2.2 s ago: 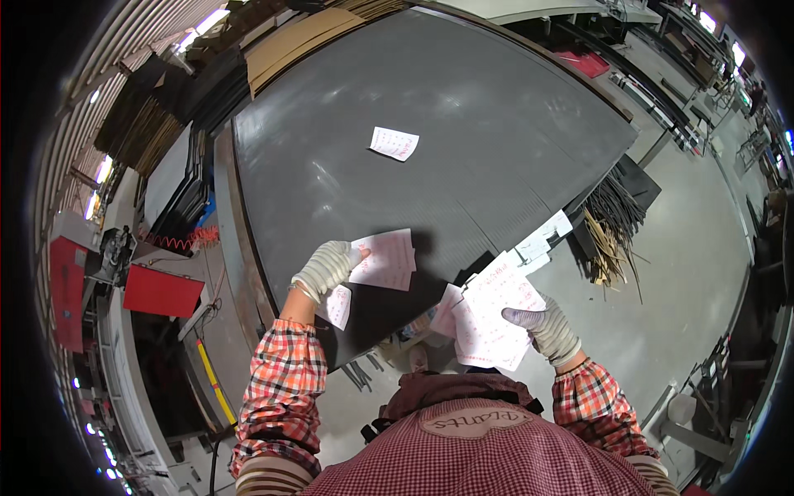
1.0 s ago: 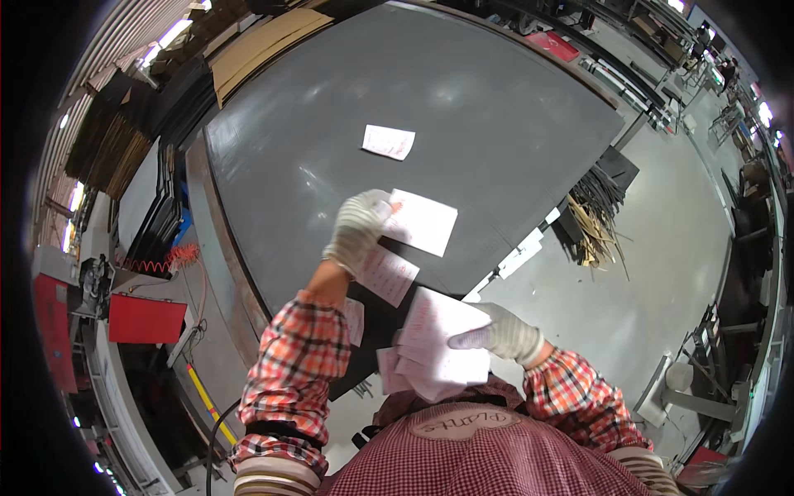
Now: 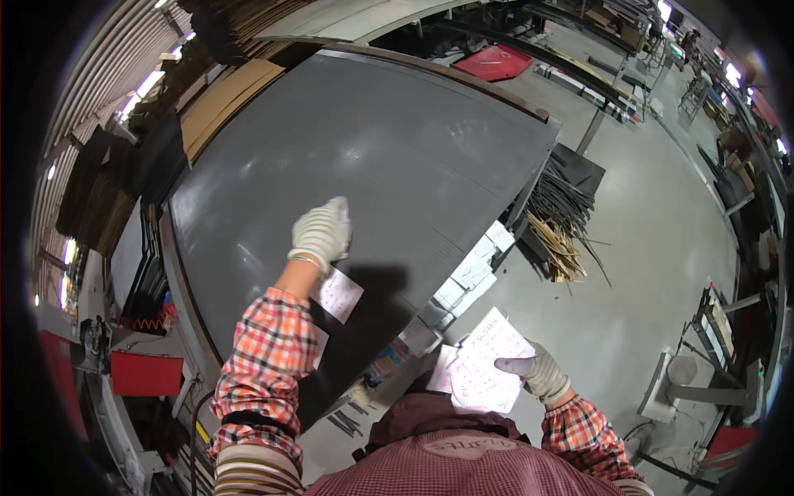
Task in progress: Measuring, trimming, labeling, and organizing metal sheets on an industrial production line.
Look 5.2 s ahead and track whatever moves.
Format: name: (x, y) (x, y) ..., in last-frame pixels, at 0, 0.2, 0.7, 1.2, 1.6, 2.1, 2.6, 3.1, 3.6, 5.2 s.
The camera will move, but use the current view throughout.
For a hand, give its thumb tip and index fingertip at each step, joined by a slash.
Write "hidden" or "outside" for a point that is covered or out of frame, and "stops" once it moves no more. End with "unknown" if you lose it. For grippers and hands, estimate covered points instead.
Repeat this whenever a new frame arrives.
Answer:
curled white label with red print: (345, 221) (386, 246) (382, 223) stops
white label with red print: hidden hidden (483, 312) (485, 228) (429, 180) stops
white label with red print: hidden hidden hidden hidden (520, 206) (507, 164) (477, 137) (480, 149) stops
white label with red print: hidden hidden hidden hidden hidden hidden (552, 154) (523, 127) (526, 117) (501, 128)
stack of red-printed paper labels: (484, 365) (466, 340) (468, 312) (509, 243) (540, 196) (544, 200) (569, 154) (571, 153) (595, 155) (520, 293)
left hand: (347, 219)/(341, 207) (398, 213)/(383, 203) (455, 300)/(455, 295) (467, 241)/(464, 254) (459, 206)/(455, 198) (468, 171)/(471, 174) (479, 160)/(476, 156) (493, 132)/(493, 133) (498, 122)/(501, 112) (505, 332)/(502, 326)
right hand: (503, 363)/(493, 344) (487, 342)/(477, 325) (492, 333)/(485, 319) (515, 273)/(500, 265) (530, 235)/(516, 236) (535, 238)/(522, 225) (548, 208)/(530, 197) (554, 207)/(536, 193) (587, 193)/(576, 178) (520, 324)/(513, 310)

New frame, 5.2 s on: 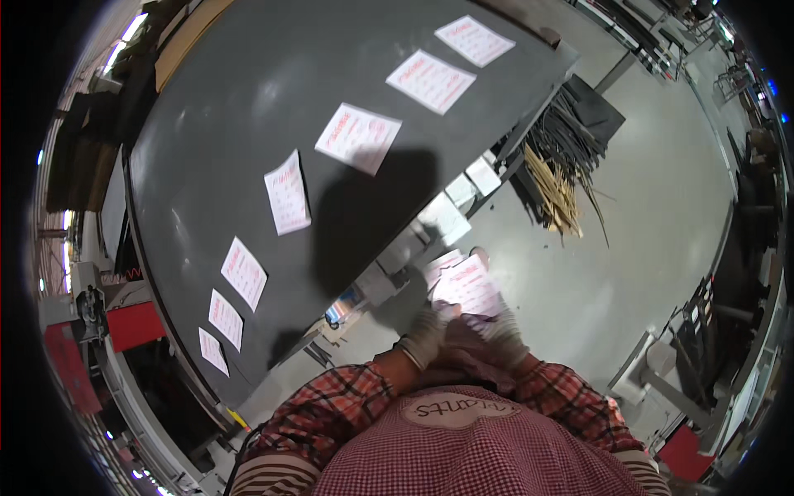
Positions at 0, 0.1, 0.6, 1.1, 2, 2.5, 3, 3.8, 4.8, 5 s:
stack of red-printed paper labels: (463, 288) (431, 314) (387, 286) (343, 324) stops
narrow metal bench with taped top: hidden hidden (510, 415) (501, 470) outside outside outside (539, 490) (380, 438) (374, 441)
left hand: (456, 308)/(456, 298) (432, 323)/(431, 309) (385, 288)/(374, 281) (409, 398)/(408, 387) (345, 399)/(344, 396) (366, 459)/(366, 449) (359, 408)/(355, 399) (405, 461)/(409, 455) (310, 350)/(308, 345) (325, 312)/(324, 312)
right hand: (469, 310)/(467, 288) (437, 338)/(442, 309) (462, 384)/(468, 376) (496, 406)/(498, 400) outside outside outside outside (403, 471)/(430, 447) (388, 464)/(411, 446)

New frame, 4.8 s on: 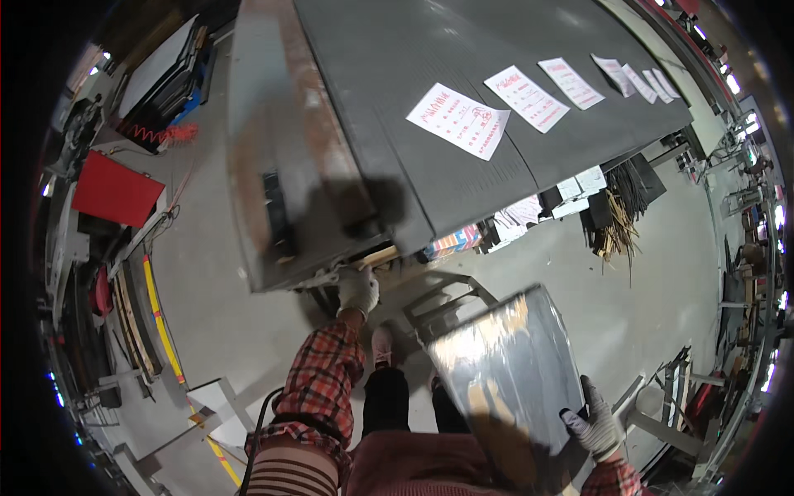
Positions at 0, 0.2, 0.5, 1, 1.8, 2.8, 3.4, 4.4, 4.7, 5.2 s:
narrow metal bench with taped top: (511, 387) (506, 395) (526, 407) (498, 387) hidden hidden hidden (525, 409) stops
roll of dark tape: hidden hidden hidden hidden hidden hidden hidden (385, 482) (358, 469) (429, 452)
left hand: (364, 284)/(360, 279) (381, 253)/(377, 254) (374, 239)/(370, 240) (381, 283)/(382, 287) outside/(333, 490) outside (349, 478)/(351, 462) outside/(357, 475) outside/(361, 495) (391, 484)/(396, 477)
right hand: (564, 416)/(578, 387) (559, 402)/(581, 374) (555, 415)/(578, 385) (557, 391)/(577, 369) (339, 414)/(319, 429) (358, 475)/(338, 457) (379, 465)/(356, 461) outside/(365, 491) (371, 483)/(361, 477) (420, 478)/(422, 465)

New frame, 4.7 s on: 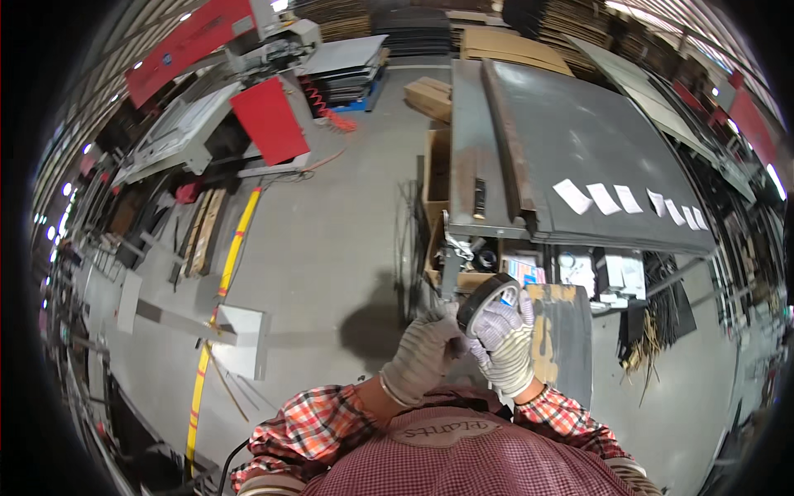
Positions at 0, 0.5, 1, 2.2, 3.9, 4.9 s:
narrow metal bench with taped top: (558, 341) (558, 341) (558, 341) (558, 341) (557, 339) (571, 315)
roll of dark tape: (489, 305) (530, 314) (540, 314) (586, 294) (576, 341) (556, 342)
left hand: (466, 337)/(471, 336) (496, 333)/(495, 338) (514, 315)/(524, 298) (567, 285)/(570, 277) (526, 246)/(537, 219) (505, 209)/(497, 183)
right hand: (473, 341)/(477, 325) (508, 346)/(517, 330) (517, 343)/(530, 330) (564, 320)/(573, 304) (572, 338)/(570, 341) (552, 341)/(552, 345)

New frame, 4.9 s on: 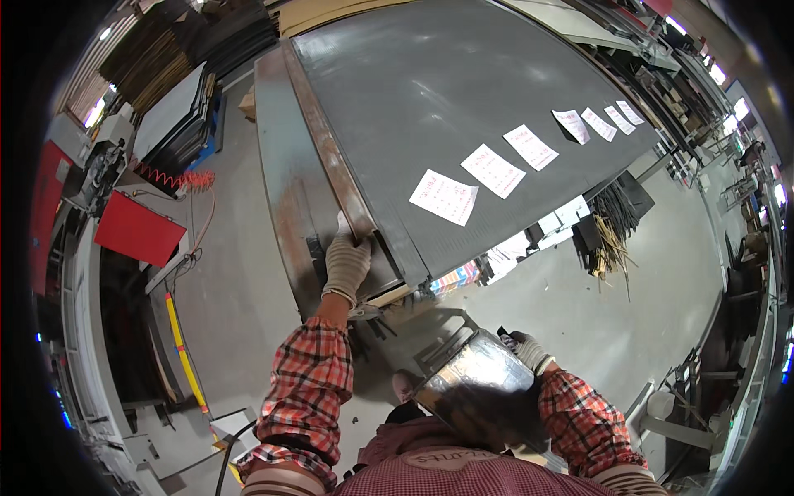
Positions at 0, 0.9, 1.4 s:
roll of dark tape: (507, 339) (540, 319) (515, 308)
long narrow dark gray strip: (376, 211) (379, 213) (414, 283)
left hand: (368, 248)/(344, 217) (408, 257)/(398, 255) (467, 399)/(457, 377)
right hand: (502, 343)/(506, 341) (544, 314)/(536, 322) (517, 345)/(518, 333)

